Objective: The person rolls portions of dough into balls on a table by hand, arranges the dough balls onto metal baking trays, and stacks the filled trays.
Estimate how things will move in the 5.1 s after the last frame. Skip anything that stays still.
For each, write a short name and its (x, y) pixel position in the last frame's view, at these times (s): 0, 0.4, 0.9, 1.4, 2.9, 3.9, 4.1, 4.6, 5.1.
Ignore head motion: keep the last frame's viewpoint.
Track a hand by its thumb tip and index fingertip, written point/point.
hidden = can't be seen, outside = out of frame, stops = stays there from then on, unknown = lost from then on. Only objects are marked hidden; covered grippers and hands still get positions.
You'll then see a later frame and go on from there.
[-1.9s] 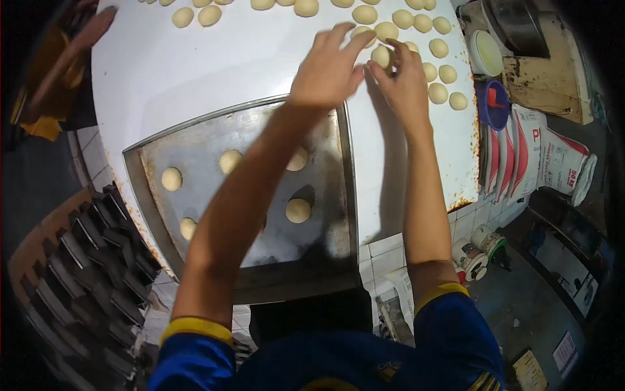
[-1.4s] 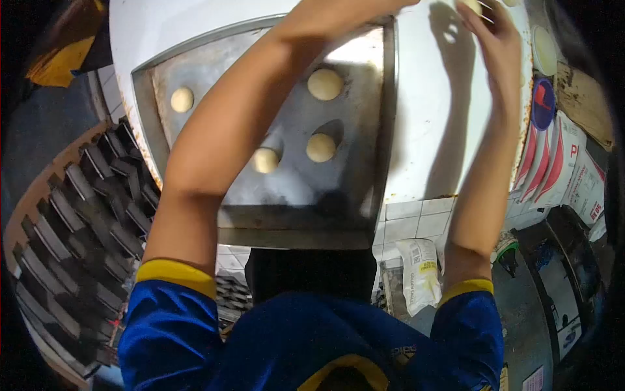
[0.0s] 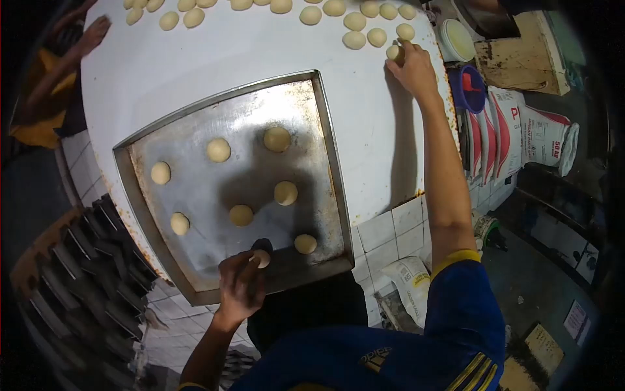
square metal baking tray: (239, 191) (230, 200) (204, 231) (204, 231) hidden hidden hidden hidden hidden
pale dough ball: (260, 258) (256, 257) (256, 257) (256, 257) outside hidden hidden hidden hidden
pale dough ball: (305, 243) (305, 243) (305, 243) (305, 243) outside hidden hidden hidden hidden
pale dough ball: (394, 53) (358, 83) (242, 213) (188, 290) outside hidden hidden hidden hidden
left hand: (260, 278)/(258, 258) (189, 299)/(173, 290) (202, 336)/(189, 331) (201, 335)/(187, 331) unknown
right hand: (390, 58)/(400, 42) (356, 93)/(353, 68) (209, 292)/(184, 274) (167, 273)/(145, 244) outside unknown

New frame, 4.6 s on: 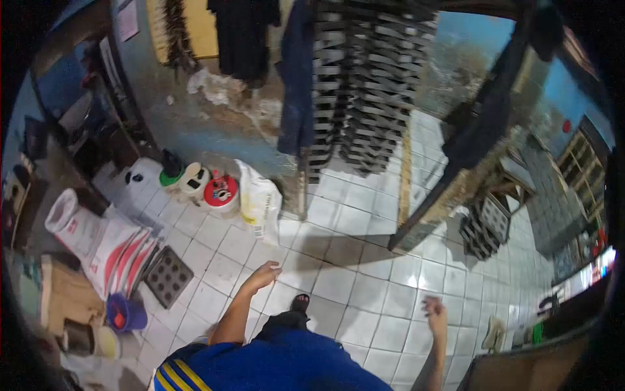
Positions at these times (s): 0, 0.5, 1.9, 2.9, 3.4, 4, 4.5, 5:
left hand: (280, 270)/(278, 265) (269, 179)/(271, 175) (310, 65)/(312, 77) (310, 66)/(313, 78) (310, 67)/(313, 79) (308, 68)/(312, 80) (309, 67)/(310, 84) (292, 78)/(285, 89)
right hand: (430, 302)/(426, 299) (369, 193)/(362, 193) (280, 15)/(271, 15) (268, 11)/(258, 11) (263, 19)/(252, 20) (254, 47)/(242, 50) (248, 49)/(236, 53) (322, 85)/(312, 87)

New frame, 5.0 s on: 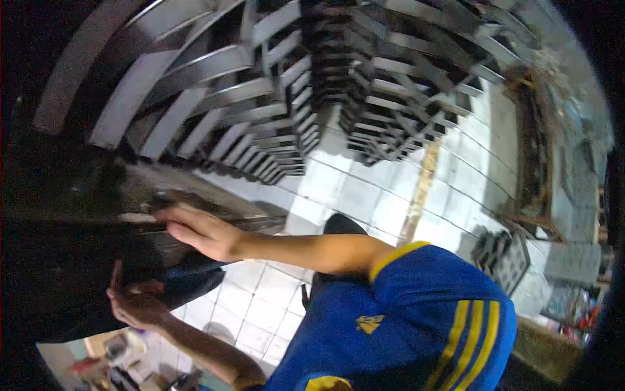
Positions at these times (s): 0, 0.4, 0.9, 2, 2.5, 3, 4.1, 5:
tall stack of empty metal trays: (410, 83) (410, 83) (410, 83) (469, 29) (491, 91) (486, 149) (512, 69) (402, 245)
left hand: (103, 290)/(117, 261) (119, 304)/(114, 264) (124, 304)/(117, 270) (144, 272)/(120, 258) (135, 272)/(121, 262) (129, 247)/(125, 237) (134, 237)/(131, 234) (147, 268)/(142, 259)
right hand: (172, 232)/(162, 219) (373, 205)/(374, 201) (437, 105)/(447, 92) (443, 112)/(446, 105) (432, 210)/(433, 207) (430, 259)/(431, 250) (428, 256)/(429, 247) (428, 247)/(432, 241)

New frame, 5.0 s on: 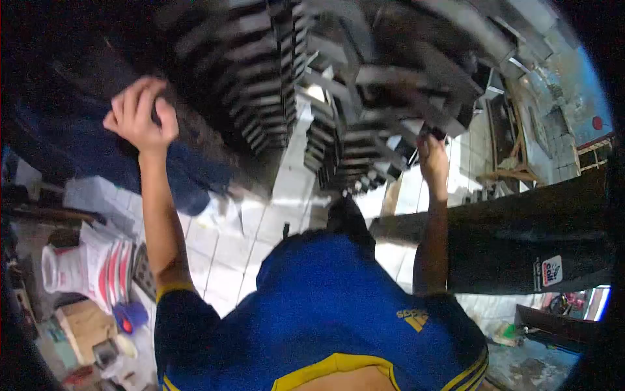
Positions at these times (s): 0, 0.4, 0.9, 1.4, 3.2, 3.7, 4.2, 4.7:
tall stack of empty metal trays: (400, 98) (396, 101) (397, 91) (420, 46) hidden (552, 193) hidden hidden
left hand: (162, 98)/(164, 83) (160, 103)/(163, 94) (171, 78)/(165, 72) (228, 10)/(217, 2) unknown
right hand: (422, 142)/(424, 139) (420, 142)/(424, 144) (411, 174)/(417, 159) (413, 195)/(416, 183) unknown

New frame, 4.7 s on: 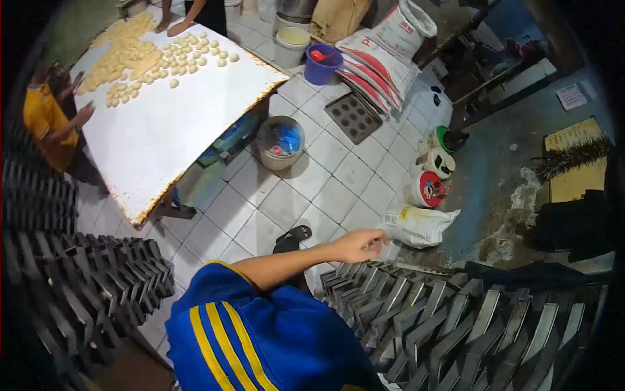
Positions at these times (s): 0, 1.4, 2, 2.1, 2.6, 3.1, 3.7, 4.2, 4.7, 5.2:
square metal baking tray: hidden (136, 163) (161, 162) (164, 161) stops
pale dough ball: (174, 83) (174, 83) (174, 83) (174, 83) (174, 83) (174, 83) (158, 85) (147, 109) (137, 135) (130, 161)
pale dough ball: hidden hidden (181, 72) (181, 72) (181, 72) (181, 72) (180, 71) (163, 102) (148, 140) (148, 140)
pale dough ball: hidden hidden (151, 82) (151, 82) (151, 82) (151, 82) (151, 82) (151, 82) (151, 82) (136, 97)
left hand: (377, 252)/(385, 244) (98, 234)/(94, 216) (124, 225)/(116, 210) (123, 224)/(115, 205) (144, 225)/(129, 212) (161, 88)/(154, 79) (158, 89)/(156, 83) (130, 157)/(126, 148) (127, 116)/(121, 106) (127, 99)/(125, 94)
right hand: (526, 367)/(553, 353) (170, 137)/(166, 134) (215, 156)/(210, 146) (216, 160)/(212, 150) (210, 155)/(206, 151) (179, 75)/(179, 67) (177, 74)/(178, 71) (146, 142)/(144, 137) (137, 96)/(136, 93) (132, 98)/(131, 93)

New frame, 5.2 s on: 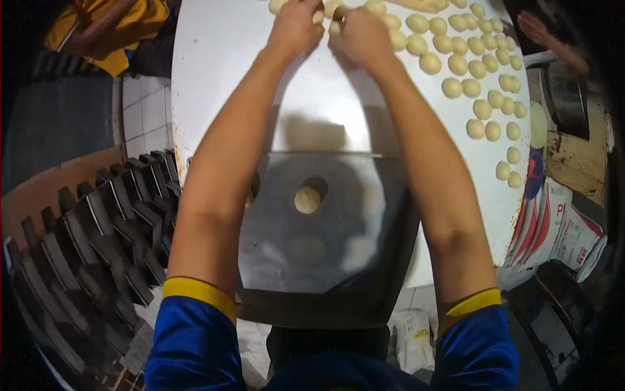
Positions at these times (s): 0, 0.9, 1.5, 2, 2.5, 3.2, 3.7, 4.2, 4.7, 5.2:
pale dough ball: (316, 16) (314, 255) (314, 252) stops
pale dough ball: (337, 27) (375, 217) (365, 201) (371, 201) stops
pale dough ball: (452, 87) (452, 87) (452, 87) hidden hidden (257, 254) stops
pale dough ball: (471, 88) (471, 88) (471, 88) (450, 83) (419, 152) (356, 256) (362, 254) stops
pale dough ball: (476, 129) (476, 129) (476, 129) (476, 129) (476, 129) (476, 129) (476, 129) (481, 127) (424, 206) (253, 288)
pale dough ball: (493, 131) (493, 131) (493, 131) (493, 131) (493, 131) (493, 131) (493, 131) (491, 131) (485, 200) (308, 292)
left hand: (316, 26)/(318, 7) (313, 266)/(316, 248) (334, 265)/(336, 233) (441, 70)/(442, 63) unknown
right hand: (332, 37)/(337, 20) (369, 232)/(374, 215) (361, 208)/(374, 173) (453, 99)/(457, 80) unknown

